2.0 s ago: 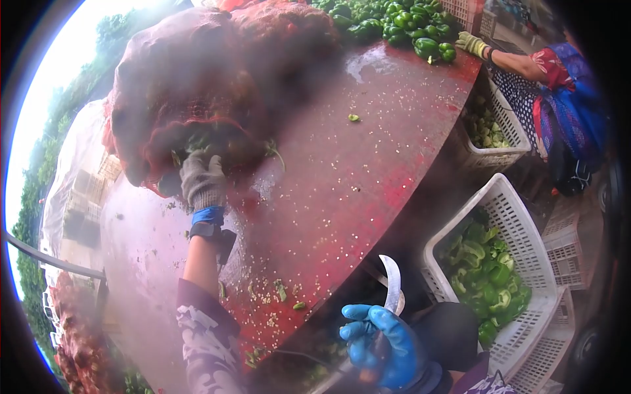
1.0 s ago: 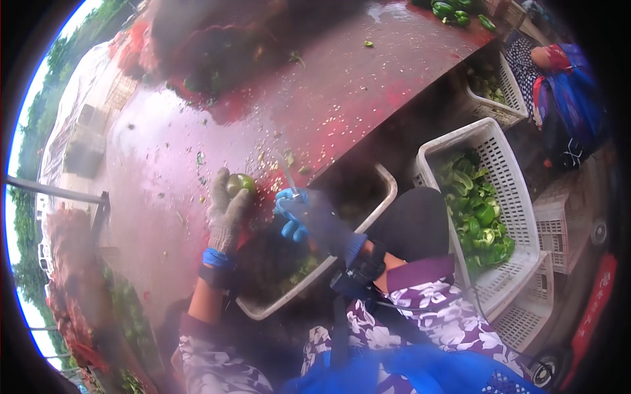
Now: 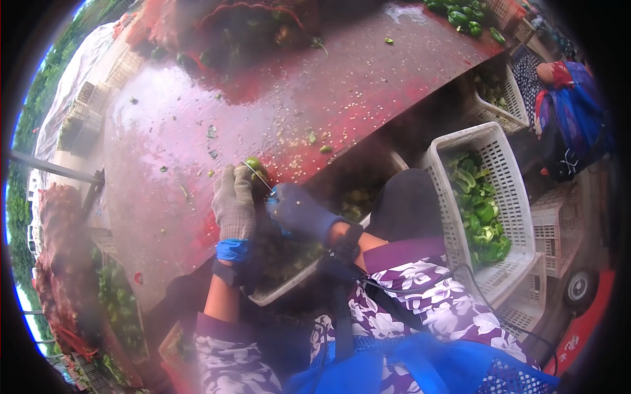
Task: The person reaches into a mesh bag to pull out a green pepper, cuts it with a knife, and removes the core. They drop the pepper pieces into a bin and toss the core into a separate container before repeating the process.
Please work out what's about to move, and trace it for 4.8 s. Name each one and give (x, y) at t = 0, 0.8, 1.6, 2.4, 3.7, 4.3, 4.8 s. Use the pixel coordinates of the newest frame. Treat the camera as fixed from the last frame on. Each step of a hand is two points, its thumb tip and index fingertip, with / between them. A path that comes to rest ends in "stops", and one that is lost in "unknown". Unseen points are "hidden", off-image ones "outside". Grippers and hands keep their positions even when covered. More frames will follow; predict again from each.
curved knife with wooden handle: (263, 180) (272, 188) (268, 179) (284, 159) (281, 155) (266, 182) (272, 184)
green bell pepper: (253, 171) (254, 177) (258, 182) (269, 189) (268, 203) (254, 225) (257, 232)
left hand: (243, 172)/(236, 170) (258, 181)/(239, 169) (245, 191)/(240, 176) (261, 190)/(252, 176) (140, 334)/(133, 325) (266, 233)/(240, 206) (258, 232)/(249, 215)
right hand: (268, 208)/(273, 206) (273, 205)/(277, 208) (273, 202)/(272, 212) (267, 188)/(269, 182) (282, 219)/(268, 188) (268, 223)/(249, 212) (275, 239)/(251, 215)

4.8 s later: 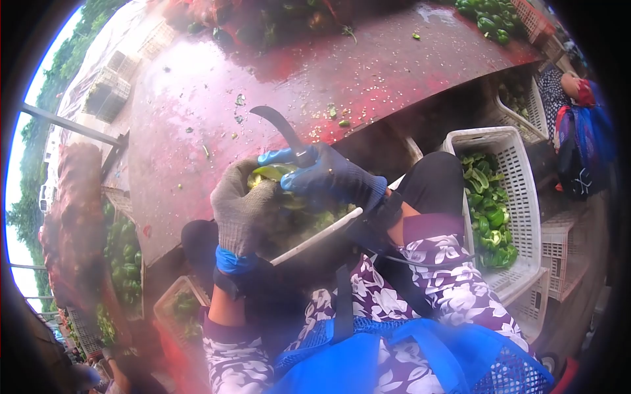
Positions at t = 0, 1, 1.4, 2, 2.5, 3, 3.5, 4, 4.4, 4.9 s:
curved knife with wooden handle: (289, 135) (306, 134) (292, 144) (306, 132) (389, 104) (402, 102) (361, 100) (310, 123) (311, 129) (313, 136)
green bell pepper: (269, 178) (295, 190) (281, 186) hidden hidden hidden hidden hidden hidden hidden
green-yellow bell pepper: hidden hidden hidden hidden hidden (322, 15) (301, 90) (285, 133) (295, 136) (297, 139)
left hand: (270, 178)/(264, 164) (261, 191)/(249, 166) (281, 193)/(276, 169) (155, 276)/(145, 267) (329, 26)/(310, 14) (338, 25)/(315, 10) (308, 97)/(295, 79) (285, 151)/(272, 118) (300, 157)/(279, 118) (303, 159)/(282, 119)
right hand: (284, 183)/(266, 163) (300, 178)/(293, 170) (283, 183)/(279, 176) (294, 169)/(288, 167) (372, 105)/(348, 115) (384, 101)/(362, 112) (345, 110)/(337, 112) (299, 139)/(302, 141) (315, 152)/(321, 146) (312, 165)/(317, 169)

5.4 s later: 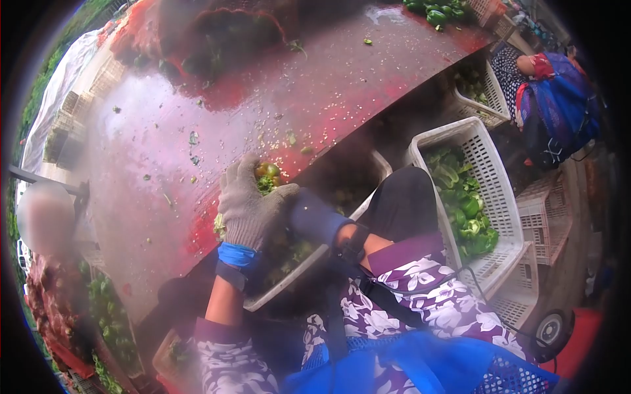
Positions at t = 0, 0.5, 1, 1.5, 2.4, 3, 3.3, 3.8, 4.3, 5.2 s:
curved knife with wooden handle: (277, 177) (278, 182) (251, 189) (241, 173) (256, 144) (278, 130) (281, 137) (244, 181) (257, 171) (282, 151)
green-yellow bell pepper: (266, 178) (252, 182) (227, 184) (225, 186) (236, 177) (248, 182) (252, 184) (242, 186) (265, 205) (151, 270)
left hand: (286, 186)/(254, 159) (241, 202)/(221, 176) (228, 189)/(209, 185) (219, 192)/(207, 186) (239, 198)/(234, 175) (226, 216)/(228, 182) (250, 203)/(252, 173) (241, 199)/(237, 177) (252, 214)/(249, 189) (148, 269)/(146, 245)
right hand: (284, 230)/(279, 218) (271, 208)/(272, 216) (261, 216)/(268, 218) (242, 205)/(250, 167) (249, 190)/(242, 175) (273, 162)/(262, 167) (269, 171)/(262, 165) (250, 200)/(255, 157) (284, 153)/(285, 158) (272, 183)/(260, 177)

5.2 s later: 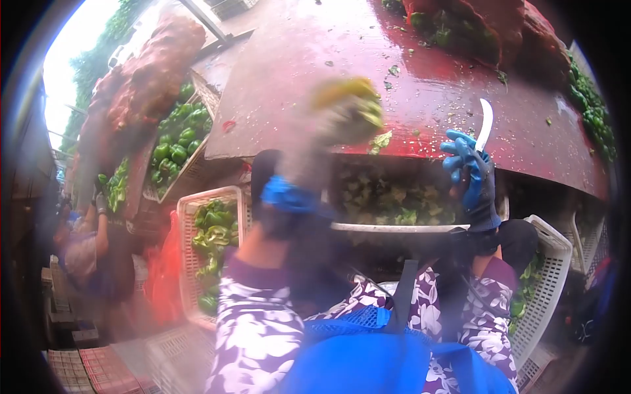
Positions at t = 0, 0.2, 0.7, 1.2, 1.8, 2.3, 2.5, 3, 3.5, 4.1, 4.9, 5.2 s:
curved knife with wooden handle: (484, 133) (483, 136) (498, 140) (516, 154) (520, 151) (462, 129) (465, 129) (460, 130) (440, 138) (436, 145) (434, 149) (429, 163)
green-yellow bell pepper: (347, 106) (170, 116) hidden hidden hidden hidden hidden hidden hidden hidden hidden hidden
green bell pepper with long stem: hidden hidden hidden hidden (460, 50) (444, 123) (437, 132) (426, 133) (423, 139) (424, 139) (423, 141) (423, 146)
left hand: (355, 101)/(359, 89) (195, 137)/(187, 117) (265, 125)/(264, 95) (479, 39)/(479, 23) (462, 60)/(455, 45) (446, 120)/(445, 118) (436, 137)/(435, 117) (404, 136)/(419, 117) (405, 149)/(413, 136) (404, 148)/(415, 139) (411, 152)/(418, 141) (413, 157)/(416, 147)
right hand: (464, 144)/(451, 135) (473, 150)/(452, 140) (481, 150)/(467, 141) (505, 147)/(488, 147) (512, 145)/(492, 141) (450, 131)/(448, 122) (453, 138)/(443, 129) (446, 129)/(438, 141) (430, 162)/(430, 174) (425, 164)/(419, 172) (421, 164)/(416, 175) (416, 170)/(414, 178)

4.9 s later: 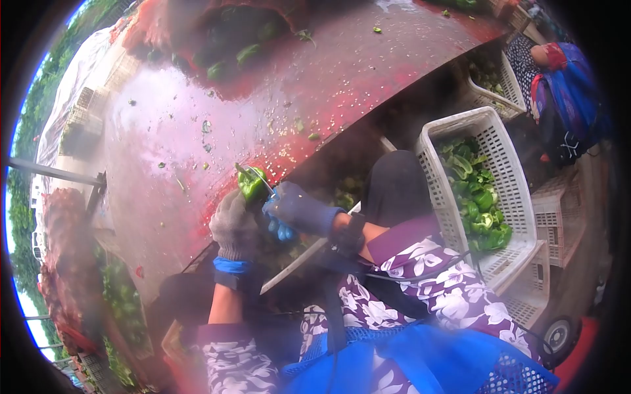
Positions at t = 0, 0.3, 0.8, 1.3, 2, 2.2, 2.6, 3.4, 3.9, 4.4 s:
curved knife with wooden handle: (265, 183) (271, 199) hidden hidden (259, 162) (265, 155) (259, 151) (250, 161) (246, 194) (266, 152)
green bell pepper with long stem: (252, 184) (256, 188) (250, 187) (237, 193) (241, 191) (241, 190) (245, 202) (240, 196) (262, 225) (259, 189)
left hand: (251, 204)/(248, 189) (256, 205)/(251, 195) (267, 189)/(234, 172) (230, 206)/(220, 187) (226, 201)/(220, 185) (235, 202)/(209, 182) (225, 198)/(244, 193) (219, 201)/(229, 195) (194, 202)/(204, 197) (255, 219)/(248, 221)
right hand: (263, 208)/(269, 219) (263, 217)/(269, 222) (272, 228)/(278, 222) (266, 194)/(268, 202) (247, 191)/(246, 189) (250, 187)/(248, 182) (249, 190)/(245, 183) (250, 206)/(248, 203) (262, 228)/(260, 225) (257, 190)/(257, 180)

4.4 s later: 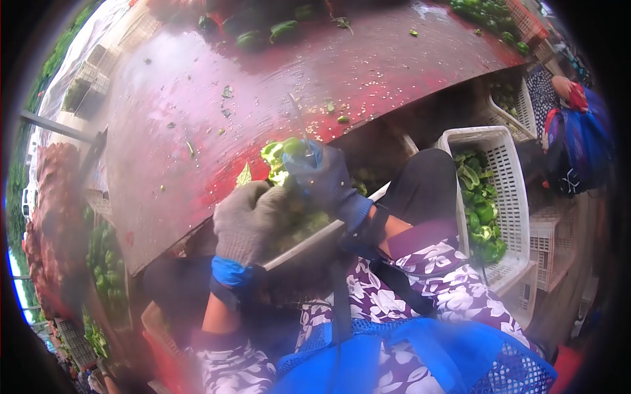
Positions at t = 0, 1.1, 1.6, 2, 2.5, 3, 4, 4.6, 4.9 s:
curved knife with wooden handle: (301, 123) (322, 129) (363, 105) (455, 155) hidden hidden hidden (468, 115) (455, 114)
green bell pepper with long stem: (286, 160) (287, 161) (292, 153) (294, 151) (325, 139) (302, 162) (325, 178) hidden hidden
left hand: (281, 190)/(269, 192) (276, 177)/(275, 178) (298, 227)/(300, 235) (283, 175)/(278, 149) (328, 173)/(315, 150) (285, 175)/(287, 142) (259, 151)/(269, 144) (311, 216)/(302, 210) (333, 165)/(328, 147)
right hand: (284, 161)/(286, 151) (290, 158)/(290, 152) (340, 125)/(324, 127) (427, 89)/(455, 91) (324, 138)/(309, 148) (307, 155)/(307, 179) (331, 183)/(317, 186) (483, 111)/(449, 78) (458, 108)/(439, 83)

